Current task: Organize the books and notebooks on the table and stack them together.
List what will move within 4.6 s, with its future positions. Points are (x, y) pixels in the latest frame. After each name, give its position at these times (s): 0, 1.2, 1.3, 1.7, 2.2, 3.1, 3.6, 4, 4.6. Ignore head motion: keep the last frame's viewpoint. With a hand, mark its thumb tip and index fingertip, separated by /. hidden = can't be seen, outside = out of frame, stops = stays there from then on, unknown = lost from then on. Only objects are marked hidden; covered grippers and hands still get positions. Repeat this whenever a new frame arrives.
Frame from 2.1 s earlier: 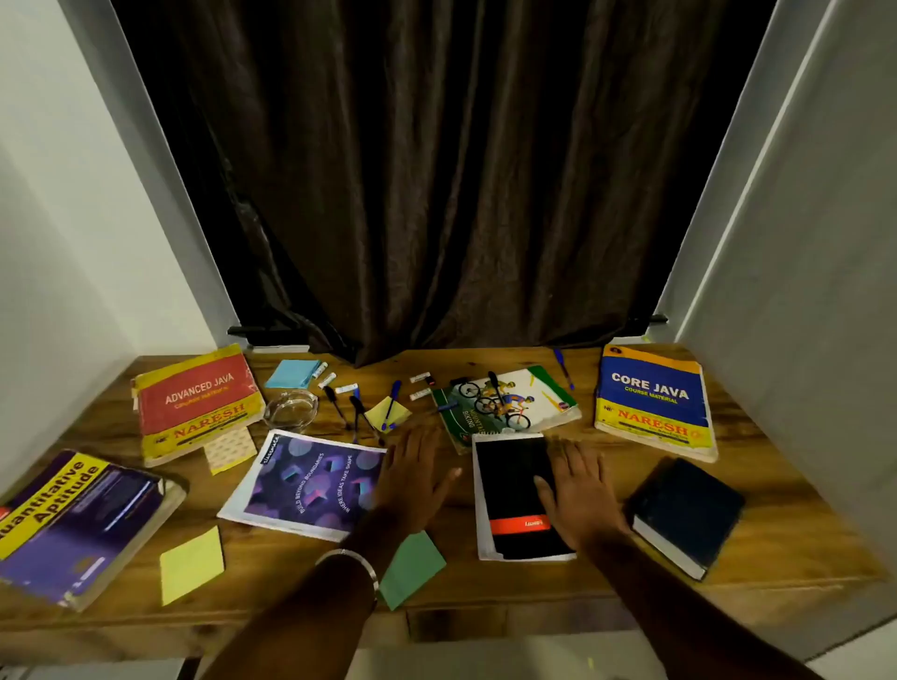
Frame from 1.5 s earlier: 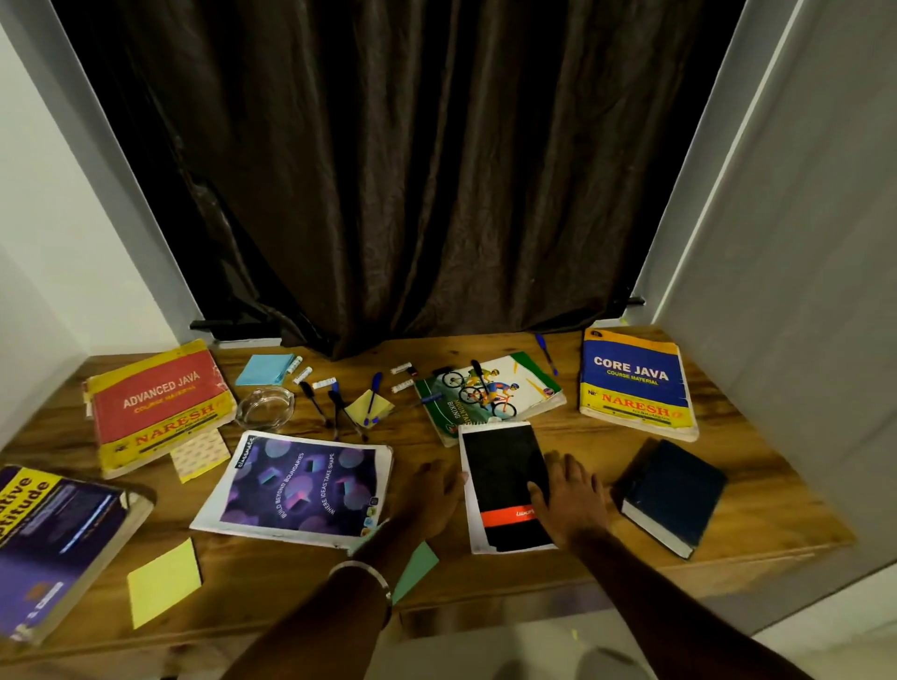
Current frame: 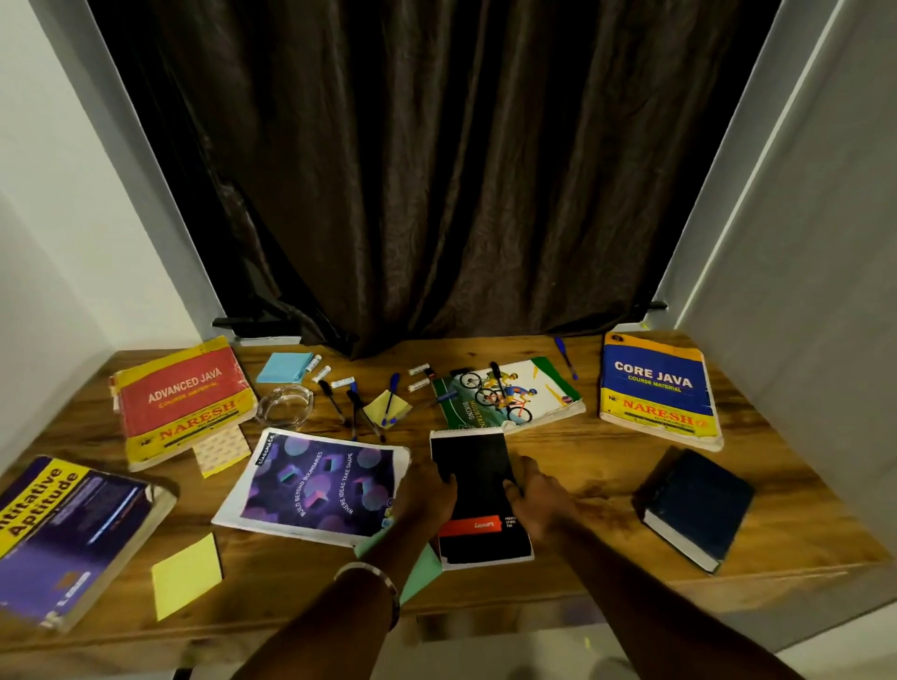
blue and yellow Core Java book: (657, 388) (694, 361) (693, 361) (690, 359) (687, 356) (742, 329) (739, 335) (728, 356) (749, 343)
left hand: (453, 470)/(436, 462) (621, 397)/(609, 389) (627, 400)/(614, 389) (639, 399)/(601, 388) (637, 397)/(632, 395) (651, 379)/(623, 364) (665, 385)/(633, 369) unknown
right hand: (504, 478)/(518, 454) (675, 411)/(693, 403) (677, 411)/(695, 411) (684, 407)/(703, 401) (684, 400)/(696, 410) (711, 387)/(723, 380) (726, 395)/(728, 389) (717, 399)/(711, 396) (683, 407)/(694, 388)

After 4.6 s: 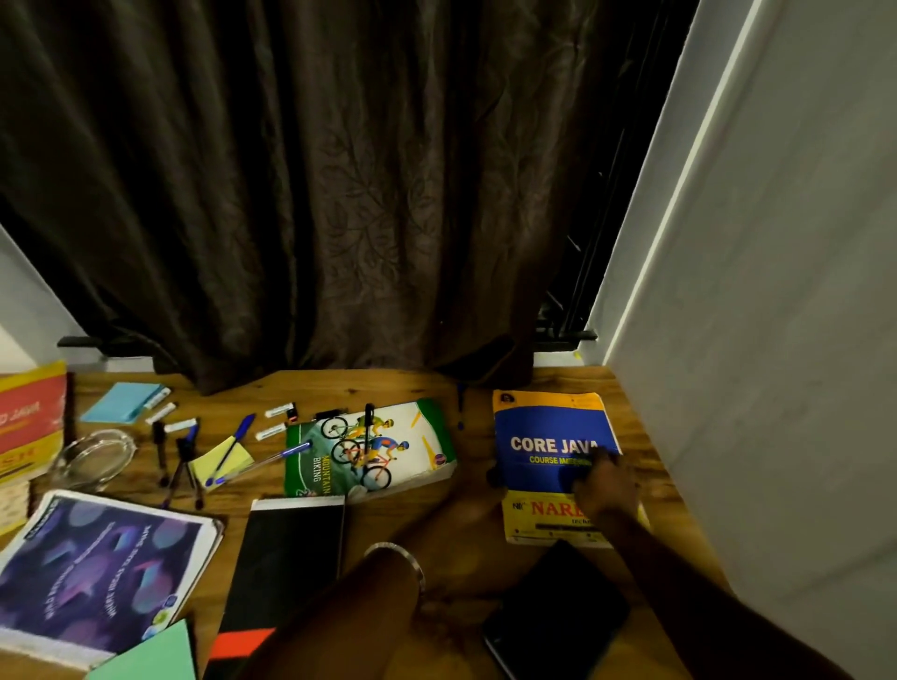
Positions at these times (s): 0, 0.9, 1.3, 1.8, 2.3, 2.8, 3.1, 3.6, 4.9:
blue and yellow Core Java book: (559, 463) (592, 454) stops
purple Classmate notebook: (101, 578) (101, 578) (115, 565) (103, 530) (113, 465) (205, 436) (346, 435) (531, 463) (550, 461)
left hand: (511, 488)/(507, 470) (105, 539)/(113, 553) (52, 594)/(46, 606) (28, 565)/outside (7, 515)/(7, 485) (143, 457)/(137, 434) (298, 471)/(295, 422) (481, 489)/(490, 454) (509, 490)/(511, 472)
right hand: (572, 481)/(592, 455) (196, 517)/(214, 505) (150, 562)/(187, 497) (157, 552)/(180, 508) (165, 486)/(182, 465) (276, 437)/(282, 430) (408, 448)/(404, 445) (582, 484)/(579, 476) (552, 483)/(581, 457)

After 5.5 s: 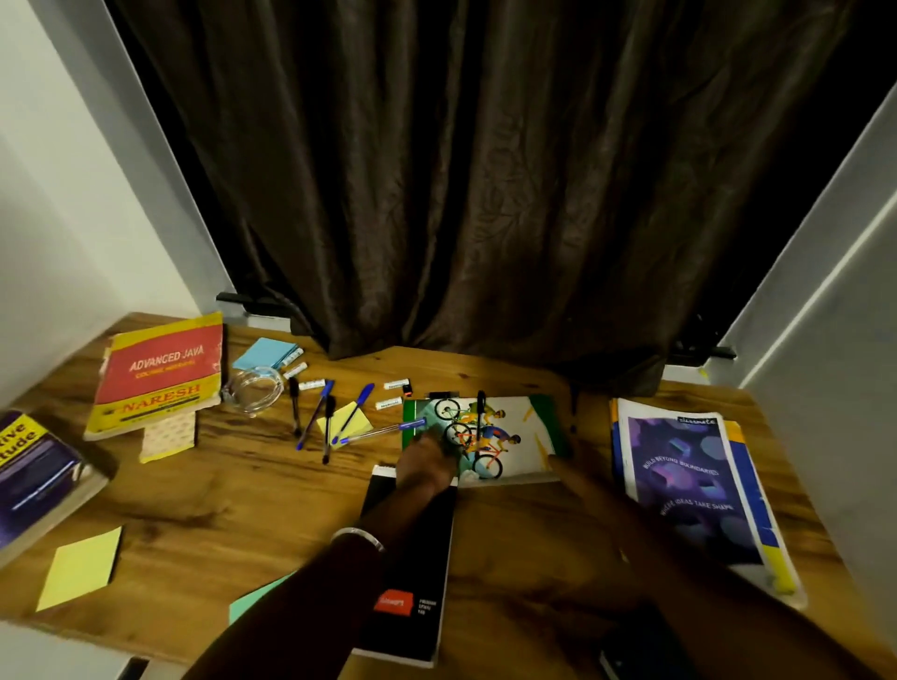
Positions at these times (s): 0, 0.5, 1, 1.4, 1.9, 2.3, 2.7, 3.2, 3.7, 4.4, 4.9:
green Mountain Biking notebook: (484, 439) (482, 442) (483, 444) (498, 413) (538, 372) (558, 383) (584, 433) (693, 469) (689, 479) (683, 485) (690, 481)
black capped pen: (481, 416) (481, 416) (481, 416) (473, 398) (461, 421) (451, 441) stops
left hand: (462, 444)/(449, 442) (450, 450)/(410, 433) (450, 447)/(409, 437) (450, 445)/(420, 435) (460, 431)/(446, 418) (502, 391)/(496, 384) (542, 436)/(527, 425) (634, 471)/(633, 467) (641, 502)/(639, 496) (618, 507)/(612, 498) (468, 495)/(467, 494)

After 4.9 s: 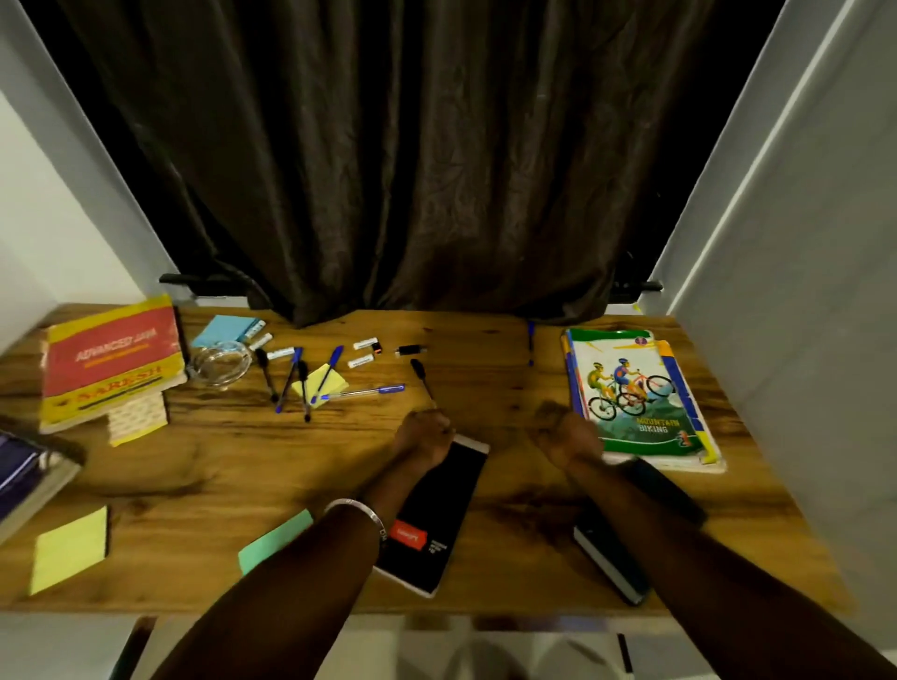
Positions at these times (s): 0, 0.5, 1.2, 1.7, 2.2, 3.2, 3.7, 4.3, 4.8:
black spiral notepad with red stripe: (432, 512) (416, 506) (477, 453) (606, 419) (632, 402) (657, 408) (666, 406) (666, 406) hidden
left hand: (452, 423)/(450, 425) (401, 465)/(384, 456) (440, 443)/(441, 428) (577, 419)/(577, 406) (623, 404)/(615, 383) (659, 423)/(650, 415) (579, 402)/(559, 381) (347, 402)/(316, 380) (174, 418)/(144, 403)
right hand: (530, 427)/(542, 422) (466, 477)/(468, 478) (508, 450)/(502, 437) (651, 414)/(642, 411) (654, 407)/(653, 403) (692, 422)/(697, 413) (620, 397)/(629, 381) (389, 400)/(404, 375) (223, 399)/(240, 383)

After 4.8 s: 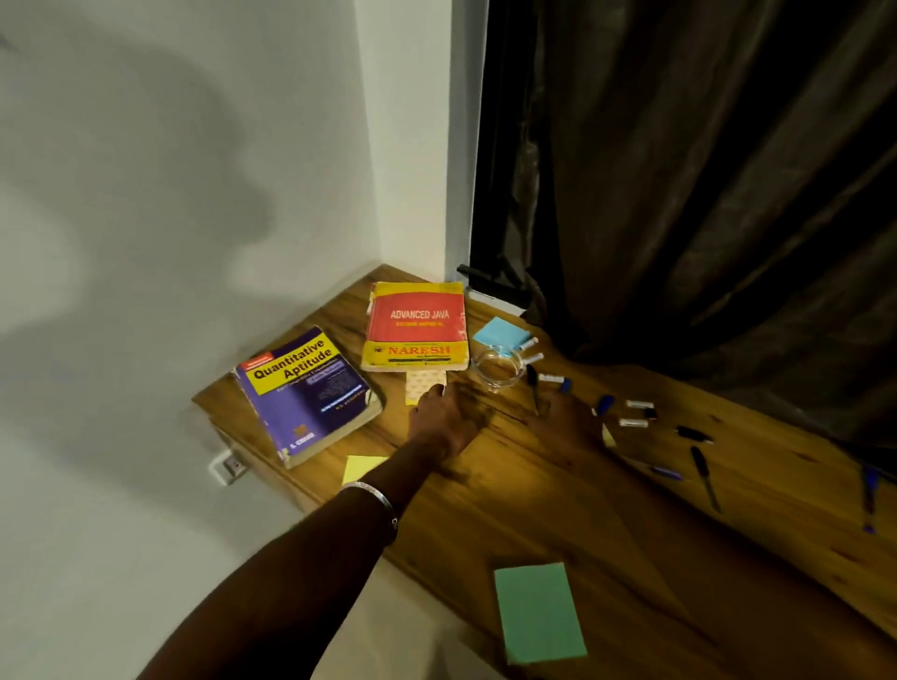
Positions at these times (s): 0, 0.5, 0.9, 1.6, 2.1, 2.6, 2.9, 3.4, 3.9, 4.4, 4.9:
red and yellow Advanced Java book: (416, 325) (422, 328) (429, 337) (438, 335) (430, 316) (427, 293) (422, 292) (422, 301) (449, 312) (532, 390) (696, 497)
left hand: (484, 417)/(457, 388) (411, 345)/(390, 341) (393, 312)/(382, 320) (384, 309)/(385, 306) (378, 298)/(384, 292) (366, 297)/(367, 281) (361, 295)/(366, 281) (364, 295)/(364, 294) (394, 297)/(400, 288) (480, 376)/(485, 360) (647, 469)/(641, 440)
right hand: (523, 417)/(533, 405) (452, 352)/(460, 350) (423, 322)/(439, 313) (435, 314)/(443, 313) (437, 305)/(443, 314) (430, 291)/(433, 289) (432, 302)/(445, 289) (428, 303)/(444, 304) (471, 304)/(474, 300) (573, 395)/(572, 390) (768, 525)/(761, 521)

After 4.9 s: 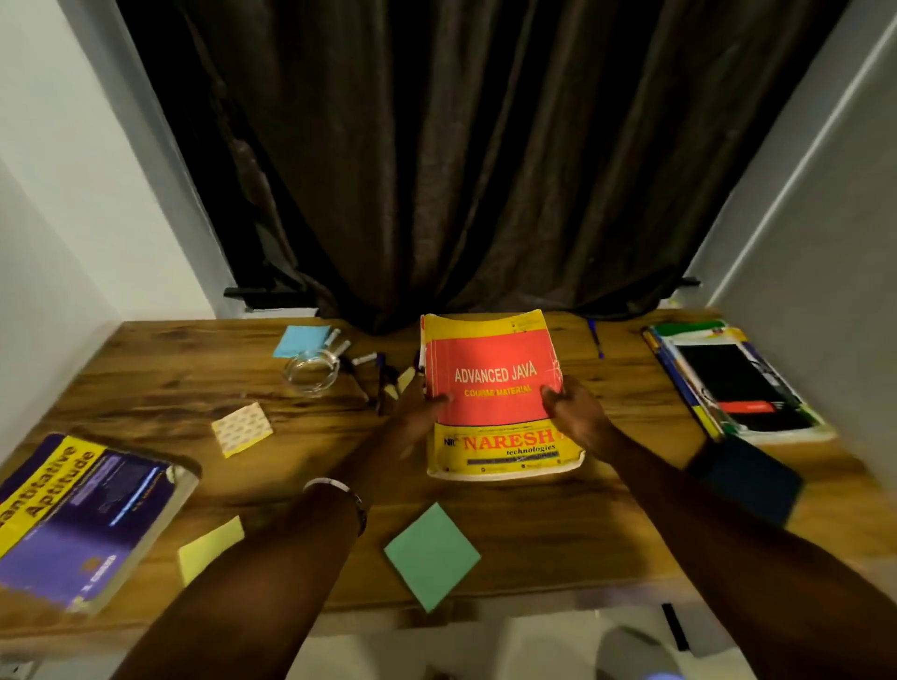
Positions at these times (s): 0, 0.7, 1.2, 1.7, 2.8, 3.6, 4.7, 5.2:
red and yellow Advanced Java book: (498, 393) (625, 443) (601, 436) (585, 427) stops
purple Quantitative Aptitude book: (87, 519) (87, 519) (87, 519) (87, 519) (78, 521) (104, 511) (176, 440) (321, 411)
left hand: (455, 391)/(444, 372) (580, 434)/(580, 420) (548, 425)/(558, 422) (515, 414)/(515, 414) (86, 484)/(52, 489) (33, 533)/(34, 541) (97, 467)/(109, 453) (263, 426)/(272, 412)
right hand: (541, 385)/(539, 385) (667, 429)/(660, 437) (640, 445)/(645, 454) (583, 421)/(589, 405) (169, 452)/(167, 429) (122, 495)/(129, 470) (175, 436)/(185, 431) (328, 416)/(335, 414)

